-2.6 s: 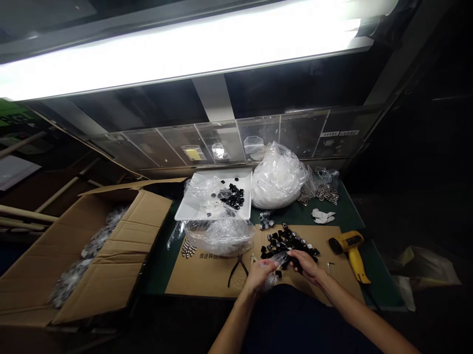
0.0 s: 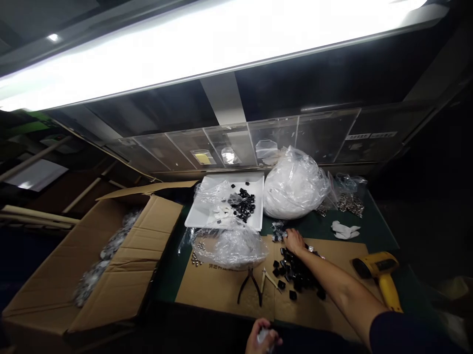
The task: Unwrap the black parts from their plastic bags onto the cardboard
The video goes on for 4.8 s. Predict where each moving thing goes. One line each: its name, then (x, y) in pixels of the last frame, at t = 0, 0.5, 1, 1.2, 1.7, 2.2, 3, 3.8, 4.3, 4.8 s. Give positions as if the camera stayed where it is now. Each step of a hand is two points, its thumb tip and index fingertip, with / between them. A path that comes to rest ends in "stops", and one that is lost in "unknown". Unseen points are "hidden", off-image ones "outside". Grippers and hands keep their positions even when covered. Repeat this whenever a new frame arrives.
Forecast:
bunch of empty clear plastic bags: (265, 338) (271, 316) (283, 306) (285, 305) (283, 300) (284, 303) (287, 312) (282, 309) (284, 309) (290, 307)
black part in small plastic bag: (285, 234) (287, 252) (290, 284) (291, 285) (291, 283) (292, 284) (295, 294) (291, 289) (296, 285) (300, 294)
left hand: (273, 330)/(269, 328) (277, 298)/(274, 292) (287, 286)/(287, 281) (291, 289)/(287, 284) (289, 285)/(284, 283) (290, 286)/(287, 285) (291, 297)/(289, 297) (287, 292)/(285, 292) (289, 291)/(284, 292) (296, 296)/(290, 293)
right hand: (286, 237)/(286, 233) (289, 250)/(289, 250) (292, 282)/(290, 280) (295, 284)/(292, 281) (307, 279)/(302, 277) (298, 285)/(296, 288) (299, 296)/(298, 300) (295, 290)/(295, 290) (304, 272)/(303, 267) (300, 278)/(292, 281)

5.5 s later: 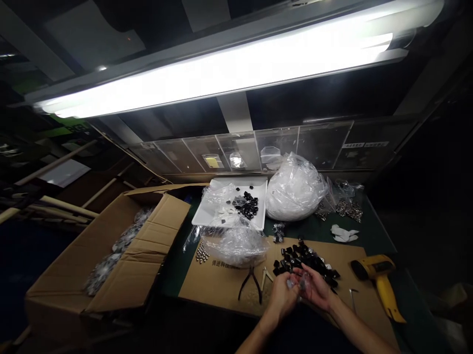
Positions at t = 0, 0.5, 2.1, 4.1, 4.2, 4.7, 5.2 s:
bunch of empty clear plastic bags: (290, 286) (286, 278) (276, 289) (262, 320) (264, 316) (284, 304) (285, 298)
black part in small plastic bag: (302, 282) (296, 274) (287, 266) hidden hidden hidden hidden
black part in small plastic bag: hidden hidden hidden (275, 239) (275, 243) (287, 279) (291, 276)
left hand: (297, 288)/(299, 287) (292, 274)/(292, 272) (277, 265)/(283, 270) (260, 296)/(263, 321) (260, 289)/(266, 304) (283, 280)/(284, 278) (288, 277)/(287, 277)
right hand: (302, 265)/(295, 270) (295, 263)/(289, 267) (290, 263)/(291, 268) (274, 239)/(276, 244) (275, 242)/(276, 249) (289, 276)/(288, 284) (294, 277)/(295, 277)

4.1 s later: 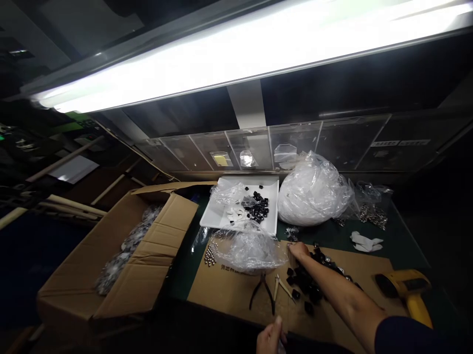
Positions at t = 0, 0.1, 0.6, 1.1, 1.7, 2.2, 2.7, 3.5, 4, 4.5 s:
bunch of empty clear plastic bags: (281, 345) (283, 341) (305, 326) (305, 319) (305, 324) (305, 324) (311, 322) (309, 322) (296, 344) (283, 331)
black part in small plastic bag: (289, 246) (289, 251) (307, 296) (312, 293) (311, 299) (315, 300) (320, 298) (331, 291) hidden hidden
left hand: (279, 316)/(281, 345) (278, 309)/(284, 324) (304, 298)/(303, 293) (309, 295)/(306, 292) (308, 300)/(305, 300) (308, 300)/(304, 302) (312, 298)/(309, 300) (308, 309)/(299, 309) (298, 321)/(292, 335) (287, 313)/(283, 310)
right hand: (288, 245)/(290, 251) (290, 249)/(291, 257) (310, 293)/(308, 302) (316, 295)/(316, 294) (316, 302)/(314, 305) (324, 299)/(325, 307) (323, 282)/(320, 293) (329, 274)/(325, 284) (302, 253)/(300, 248) (296, 246)/(295, 245)

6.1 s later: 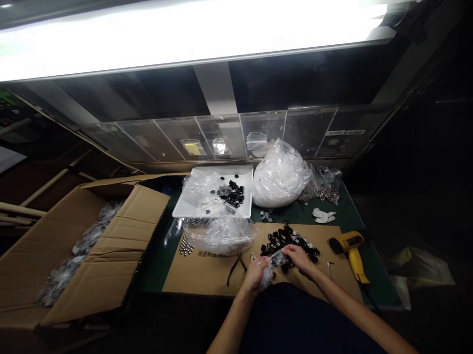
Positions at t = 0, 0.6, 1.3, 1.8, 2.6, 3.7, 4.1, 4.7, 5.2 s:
bunch of empty clear plastic bags: hidden (274, 274) (275, 275) (270, 277) (273, 278) (273, 269) (259, 293) (269, 274) (267, 280)
black part in small plastic bag: (278, 259) (282, 260) (275, 254) (276, 258) (279, 258) (291, 235) hidden hidden hidden
black part in small plastic bag: hidden hidden hidden hidden hidden hidden (270, 217) (272, 257) (272, 263)
right hand: (282, 250)/(283, 254) (283, 250)/(280, 255) (279, 251)/(276, 247) (281, 256)/(277, 250) (281, 252)/(283, 249) (291, 236)/(290, 242) (271, 222)/(269, 218) (273, 257)/(272, 257) (275, 265)/(273, 266)

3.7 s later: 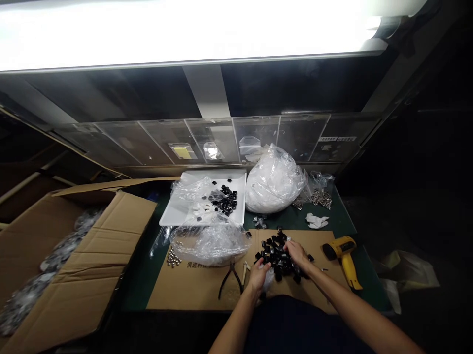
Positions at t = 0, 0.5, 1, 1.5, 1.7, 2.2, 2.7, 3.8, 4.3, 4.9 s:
bunch of empty clear plastic bags: (268, 279) (254, 307) (264, 287) (262, 293) (263, 295) (263, 286) (263, 287) (277, 288) (267, 304) (250, 304)
black part in small plastic bag: hidden (265, 223) (267, 268) (266, 274) (268, 273) (268, 266) (269, 267) (279, 265) (273, 245) hidden
left hand: (272, 261)/(267, 257) (252, 289)/(250, 290) (266, 263)/(267, 266) (265, 271)/(265, 275) (267, 272)/(268, 274) (264, 266)/(265, 265) (265, 268)/(263, 268) (280, 271)/(275, 268) (273, 282)/(266, 293) (253, 291)/(248, 291)
right hand: (286, 244)/(285, 250) (266, 228)/(264, 224) (268, 268)/(267, 267) (270, 276)/(268, 278) (269, 274)/(270, 279) (274, 264)/(275, 267) (273, 264)/(272, 264) unknown

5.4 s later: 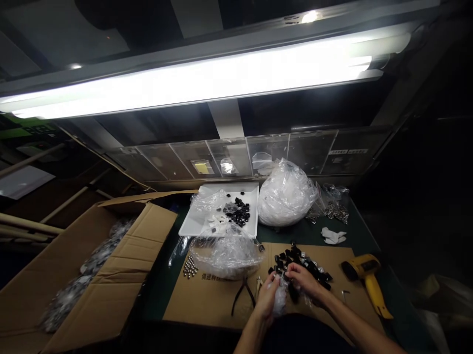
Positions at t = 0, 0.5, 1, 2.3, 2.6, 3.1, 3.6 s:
bunch of empty clear plastic bags: (279, 299) (285, 304) (290, 317) (286, 308) (288, 310) (292, 314) (290, 314)
black part in small plastic bag: (285, 274) (297, 280) (288, 290) (296, 286) (292, 288) (294, 292) (296, 293)
left hand: (279, 276)/(276, 272) (288, 288)/(280, 278) (293, 299)/(285, 282) (285, 287)/(283, 283) (287, 286)/(286, 287) (295, 296)/(292, 293) (291, 293)/(287, 296)
right hand: (287, 272)/(290, 274) (295, 268)/(298, 279) (289, 283)/(286, 284) (298, 275)/(291, 277) (297, 282)/(290, 277) (297, 289)/(289, 284) (300, 285)/(295, 283)

